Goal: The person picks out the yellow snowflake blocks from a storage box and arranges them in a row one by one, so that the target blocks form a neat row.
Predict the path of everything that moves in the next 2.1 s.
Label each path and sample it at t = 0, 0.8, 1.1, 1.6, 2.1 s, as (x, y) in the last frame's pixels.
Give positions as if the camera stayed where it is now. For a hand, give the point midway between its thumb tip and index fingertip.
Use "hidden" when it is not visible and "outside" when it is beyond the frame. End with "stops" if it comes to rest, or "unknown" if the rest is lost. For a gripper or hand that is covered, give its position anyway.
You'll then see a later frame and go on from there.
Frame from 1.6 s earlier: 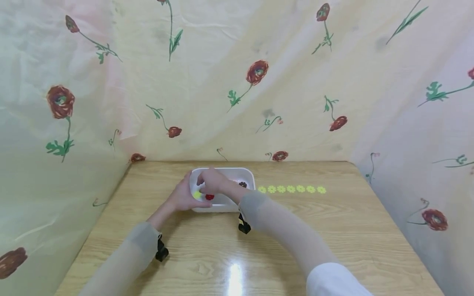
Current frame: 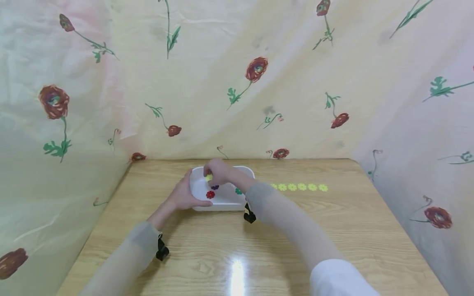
yellow snowflake block: (209, 177) (248, 159) (262, 158) (285, 158) (306, 161)
right hand: (215, 181) (254, 162) (269, 161) (292, 160) (312, 163)

